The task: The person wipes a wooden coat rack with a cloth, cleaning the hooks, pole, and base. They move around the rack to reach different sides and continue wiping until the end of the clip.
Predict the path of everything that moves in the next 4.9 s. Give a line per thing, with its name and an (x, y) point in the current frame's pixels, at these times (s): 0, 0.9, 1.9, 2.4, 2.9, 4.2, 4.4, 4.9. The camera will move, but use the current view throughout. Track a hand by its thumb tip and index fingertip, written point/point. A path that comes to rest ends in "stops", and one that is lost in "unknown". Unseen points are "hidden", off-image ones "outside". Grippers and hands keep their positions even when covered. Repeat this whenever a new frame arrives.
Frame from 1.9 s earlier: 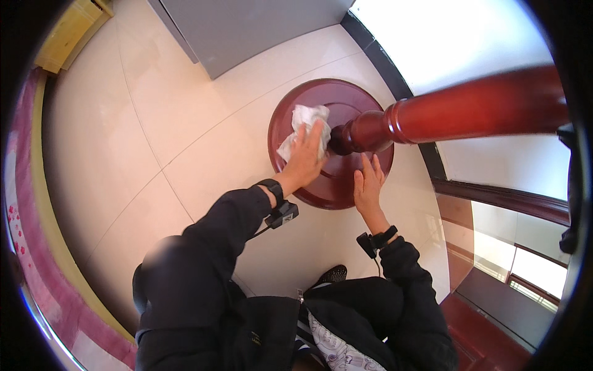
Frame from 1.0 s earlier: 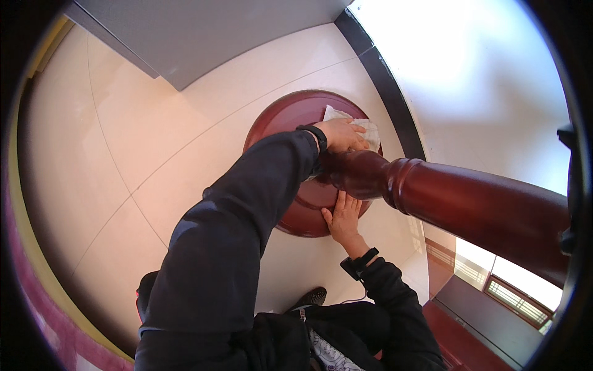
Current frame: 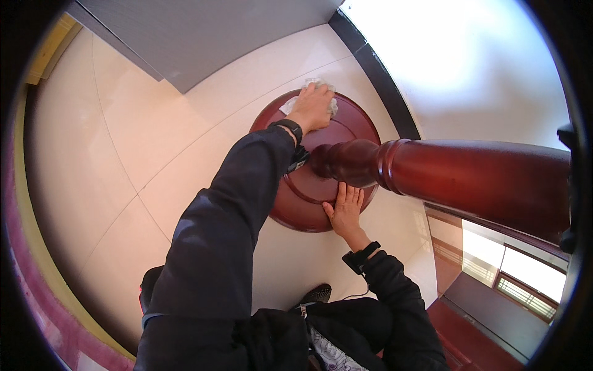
crumpled off-white cloth: (310, 99) (266, 129) (312, 216) (289, 197) (285, 127) (343, 169) (347, 147) (322, 162)
left hand: (327, 111)/(331, 94) (277, 143)/(272, 123) (324, 205)/(318, 196) (287, 163)/(283, 168) (244, 160)/(247, 168) (354, 191)/(365, 82) (355, 175)/(347, 77) (337, 156)/(336, 77)
right hand: (324, 204)/(343, 181) (326, 196)/(346, 171) (325, 196)/(342, 173) (298, 194)/(297, 178) (261, 141)/(266, 117) (326, 174)/(334, 159) (334, 145)/(345, 129) (295, 179)/(301, 160)

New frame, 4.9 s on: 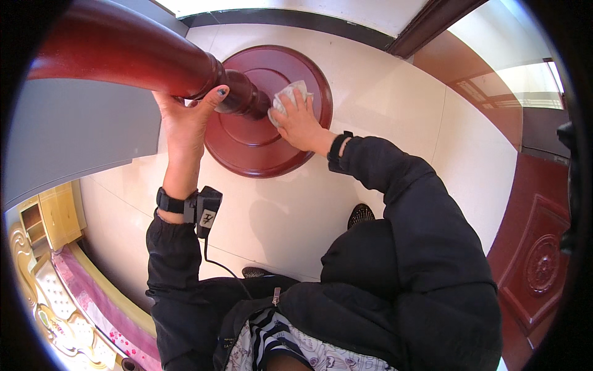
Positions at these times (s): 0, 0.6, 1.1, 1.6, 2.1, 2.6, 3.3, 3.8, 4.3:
crumpled off-white cloth: (289, 100) (237, 98) (233, 85) (212, 74) (233, 69) (278, 71) (299, 120) (276, 159) (260, 152)
left hand: (225, 88)/(177, 62) (214, 99)/(179, 80) (210, 103)/(184, 89) (214, 106)/(181, 93) (217, 108)/(193, 96) (216, 100)/(180, 84) (213, 89)/(171, 72) (216, 90)/(172, 74) (212, 142)/(207, 130)
right hand: (282, 128)/(273, 111) (241, 78)/(244, 65) (199, 79)/(196, 82) (214, 92)/(205, 87) (227, 72)/(223, 61) (274, 71)/(270, 59) (295, 129)/(299, 115) (279, 173)/(277, 159) (244, 138)/(250, 130)

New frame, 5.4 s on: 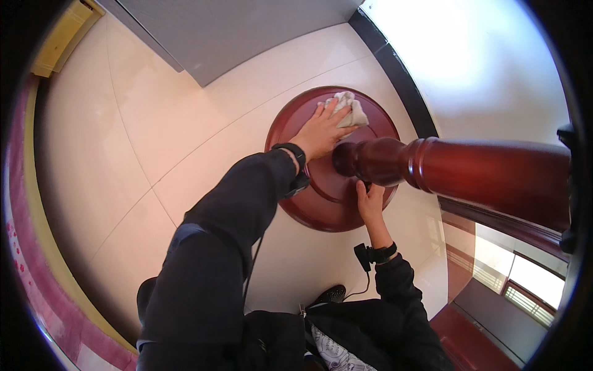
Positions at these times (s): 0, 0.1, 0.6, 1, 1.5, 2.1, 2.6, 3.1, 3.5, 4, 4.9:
crumpled off-white cloth: (347, 110) (358, 109) (337, 89) (290, 106) (290, 174) (346, 257) hidden hidden outside hidden (462, 368)
left hand: (334, 138)/(352, 129) (346, 131)/(364, 123) (328, 107)/(349, 99) (287, 132)/(303, 117) (299, 200)/(303, 184) (338, 268)/(364, 219) unknown
right hand: (357, 182)/(363, 171) (358, 182)/(362, 170) (355, 182)/(360, 168) (358, 173)/(364, 170) (369, 180)/(379, 167) (406, 231)/(390, 212) unknown

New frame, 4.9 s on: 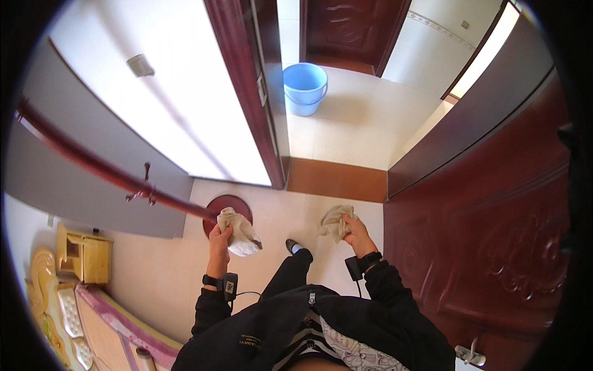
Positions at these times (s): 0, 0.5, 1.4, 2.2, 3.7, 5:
crumpled off-white cloth: (335, 223) (336, 117) hidden hidden hidden hidden
folded beige towel: (239, 232) (236, 175) (237, 168) (187, 237) (131, 234) (26, 117)
left hand: (231, 224)/(232, 217) (228, 182)/(227, 177) (222, 193)/(220, 186) (196, 242)/(182, 237) (138, 230)/(130, 223) (106, 126)/(93, 125)
right hand: (343, 214)/(342, 209) (341, 105)/(337, 106) (290, 142)/(278, 144) (182, 219)/(184, 228) (143, 222)/(145, 216) unknown

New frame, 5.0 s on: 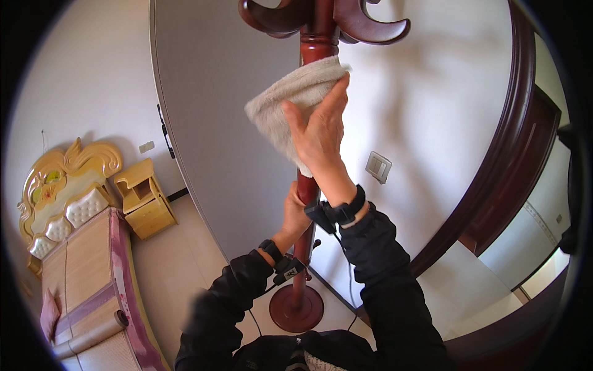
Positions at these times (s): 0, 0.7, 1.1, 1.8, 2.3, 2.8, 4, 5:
folded beige towel: (292, 107) (340, 70) (316, 70) (320, 74) (345, 74) (324, 83) (321, 166) (308, 255)
left hand: (326, 202)/(310, 185) (324, 205)/(310, 188) (326, 206)/(311, 188) (329, 205)/(317, 187) (329, 206)/(317, 190) (327, 208)/(313, 192) (297, 212)/(306, 186) (297, 245)/(303, 233)
right hand: (290, 111)/(337, 82) (344, 34)/(306, 40) (318, 40)/(307, 41) (309, 43)/(323, 38) (344, 31)/(307, 44) (330, 55)/(304, 50) (308, 164)/(336, 146) (291, 248)/(319, 242)

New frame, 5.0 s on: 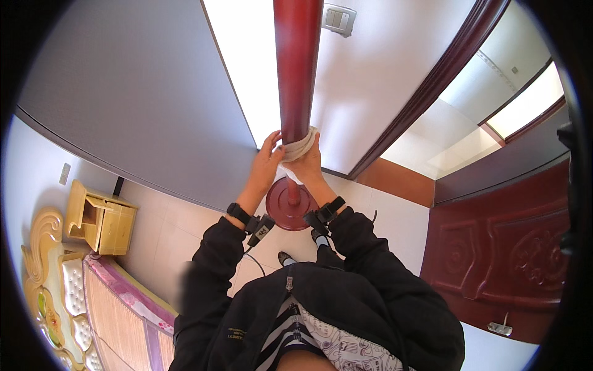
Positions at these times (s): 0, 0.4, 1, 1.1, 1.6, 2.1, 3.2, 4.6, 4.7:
folded beige towel: (297, 151) (327, 146) (348, 133) (345, 133) (331, 146) (309, 172) (334, 131) hidden hidden
left hand: (283, 147)/(278, 130) (312, 175)/(300, 141) (370, 214)/(387, 205) (377, 217)/(394, 211) (374, 220)/(381, 215) (374, 226)/(384, 213) (320, 182)/(319, 172) (331, 19)/outside (330, 20)/outside
right hand: (274, 155)/(300, 130) (322, 155)/(325, 125) (351, 134)/(337, 129) (350, 125)/(338, 120) (326, 139)/(328, 133) (325, 154)/(306, 163) (375, 101)/(343, 90) unknown

